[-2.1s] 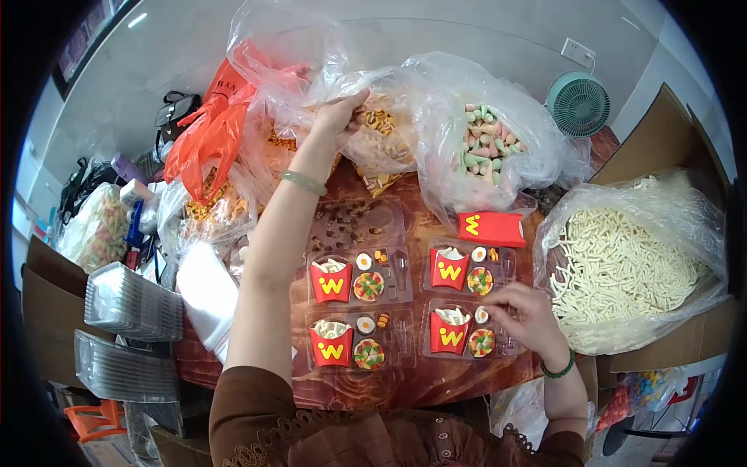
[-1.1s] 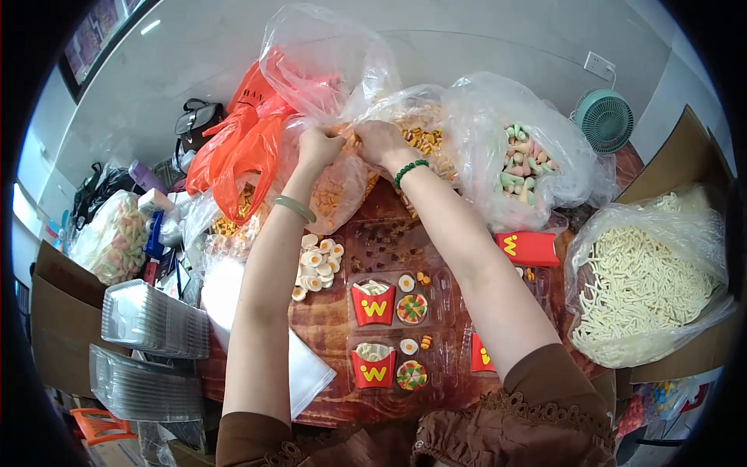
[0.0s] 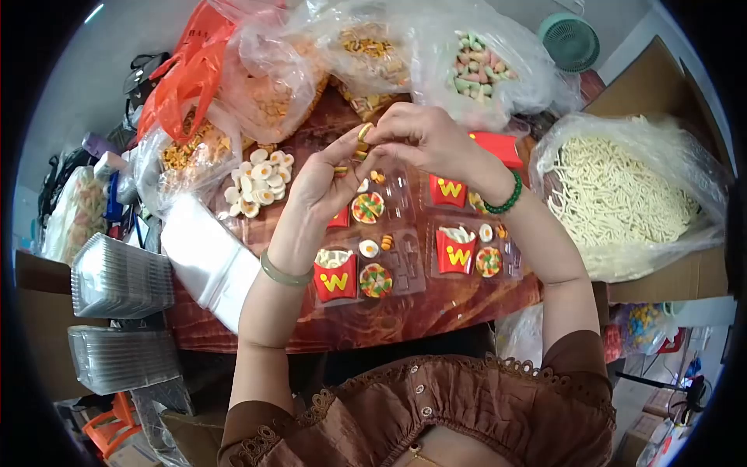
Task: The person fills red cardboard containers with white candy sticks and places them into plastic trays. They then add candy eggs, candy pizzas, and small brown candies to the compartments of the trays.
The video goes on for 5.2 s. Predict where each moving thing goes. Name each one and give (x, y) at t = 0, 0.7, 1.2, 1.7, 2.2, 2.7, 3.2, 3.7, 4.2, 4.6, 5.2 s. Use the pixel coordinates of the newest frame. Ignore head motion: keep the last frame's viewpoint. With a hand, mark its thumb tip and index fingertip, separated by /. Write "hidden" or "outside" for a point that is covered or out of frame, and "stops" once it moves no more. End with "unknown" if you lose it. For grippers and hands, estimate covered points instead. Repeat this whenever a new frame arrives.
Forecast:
handful of hot dog candies: (356, 154) (463, 270) (476, 259) (476, 266) (489, 302) (469, 301) (437, 290) (373, 278) (357, 279) (355, 281) (352, 287)
small hot dog candy: (365, 132) (494, 235) (495, 189) stops
left hand: (349, 136)/(366, 126) (465, 257)/(477, 259) (474, 244)/(484, 244) (479, 243)/(486, 243) (501, 279)/(502, 287) (478, 282)/(486, 275) (440, 264)/(451, 253) (377, 252)/(384, 236) (357, 250)/(370, 236) (345, 247)/(367, 237) (334, 251)/(362, 241)
right hand: (384, 149)/(374, 138) (499, 237)/(501, 233) (498, 184)/(504, 186) (501, 258)/(499, 249) (513, 299)/(514, 290) (509, 249)/(512, 249) (459, 284)/(456, 276) (384, 197)/(392, 194) (382, 187)/(386, 179) (380, 202)/(379, 196) (379, 205)/(379, 198)

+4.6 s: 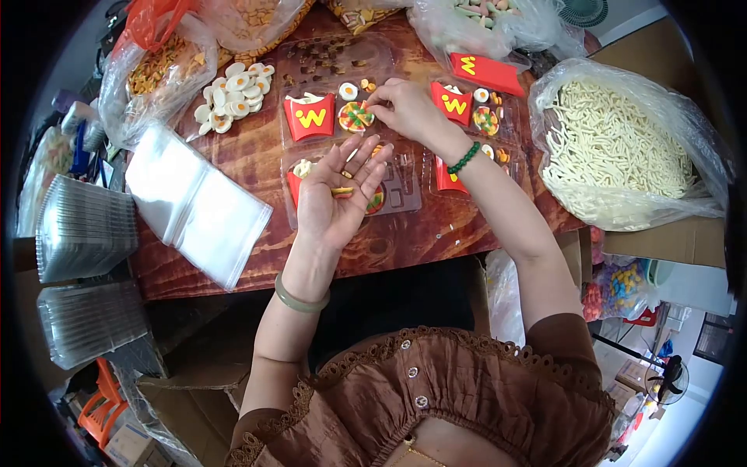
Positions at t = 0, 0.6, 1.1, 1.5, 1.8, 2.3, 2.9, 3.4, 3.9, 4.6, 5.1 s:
small hot dog candy: hidden hidden (366, 216) (396, 247) (387, 168) stops
handful of small brown candies: (329, 54) (329, 54) (329, 54) (329, 54) (329, 54) (329, 54) (329, 54) (329, 54) (334, 54) (336, 40) (334, 61)
left hand: (333, 147)/(358, 137) (320, 150)/(354, 140) (332, 162)/(372, 151) (365, 210)/(389, 196) (367, 224)/(370, 204) (376, 226)/(378, 207) (422, 210)/(469, 203) (567, 283)/(597, 270) (313, 75)/(299, 43) (332, 29)/(341, 29) (315, 46)/(340, 37)
right hand: (373, 107)/(371, 102) (371, 111)/(371, 104) (379, 232)/(370, 218) (407, 256)/(398, 244) (396, 171)/(392, 161) (397, 176)/(392, 169) (436, 296)/(429, 229) (645, 208)/(627, 159) (369, 66)/(352, 31) (340, 46)/(336, 32) (356, 32)/(353, 23)

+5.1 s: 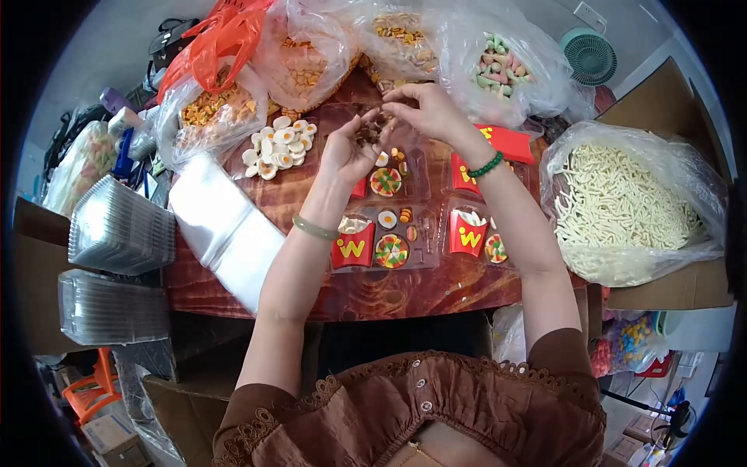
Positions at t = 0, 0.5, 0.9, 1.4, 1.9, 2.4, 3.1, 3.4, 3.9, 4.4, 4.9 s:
handful of small brown candies: (370, 132) (386, 235) (384, 288) (386, 289) (404, 287) (409, 263) (398, 242) (392, 238) (386, 241) (474, 273) (482, 275)
left hand: (354, 116)/(376, 111) (372, 217)/(390, 208) (377, 268)/(396, 260) (378, 270)/(396, 262) (393, 264)/(414, 258) (406, 242)/(419, 232) (391, 220)/(405, 214) (386, 215)/(400, 208) (380, 218)/(394, 212) (471, 252)/(493, 245) (480, 247)/(496, 243)
right hand: (389, 110)/(387, 100) (403, 222)/(397, 215) (421, 263)/(419, 253) (418, 259)/(418, 251) (415, 277)/(413, 269) (412, 190)/(416, 185) (411, 188)/(412, 181) (410, 186)/(412, 180) (427, 185)/(428, 180) (540, 299)/(540, 288) (501, 272)/(499, 267)

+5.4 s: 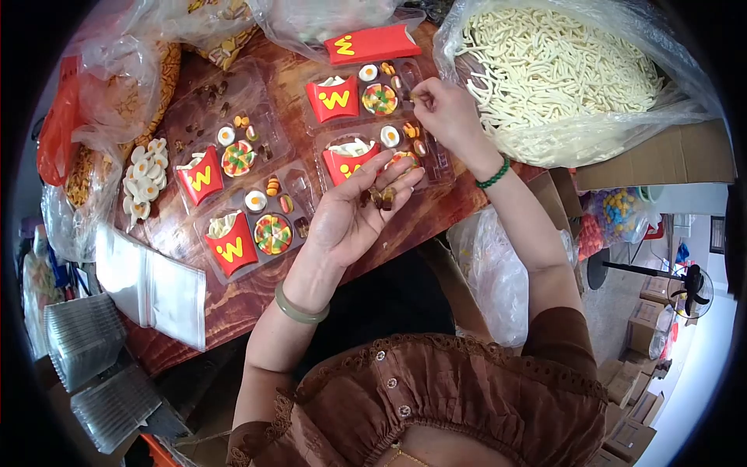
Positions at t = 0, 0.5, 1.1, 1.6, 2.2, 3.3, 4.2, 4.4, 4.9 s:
handful of small brown candies: (381, 197) (377, 194) (386, 190) (401, 212) hidden hidden hidden hidden hidden
small brown cola candy: (265, 152) (265, 152) (265, 152) (265, 152) (265, 152) (265, 152) (260, 156) (258, 157) (253, 162)
small brown cola candy: hidden hidden hidden hidden (448, 222) (434, 176) hidden hidden hidden
left hand: (371, 166)/(394, 153) (364, 166)/(387, 150) (366, 163)/(390, 145) (389, 179)/(417, 163) (404, 208)/(427, 202) (391, 189)/(408, 183) (278, 216)/(295, 196) (268, 214)/(281, 195) (240, 232)/(253, 210)
right hand: (419, 100)/(420, 92) (412, 104)/(408, 96) (409, 198)/(399, 186) (423, 225)/(411, 214) (450, 224)/(453, 211) (435, 179)/(435, 171) (256, 147)/(254, 141) (256, 146)/(257, 141) (263, 150)/(259, 141)

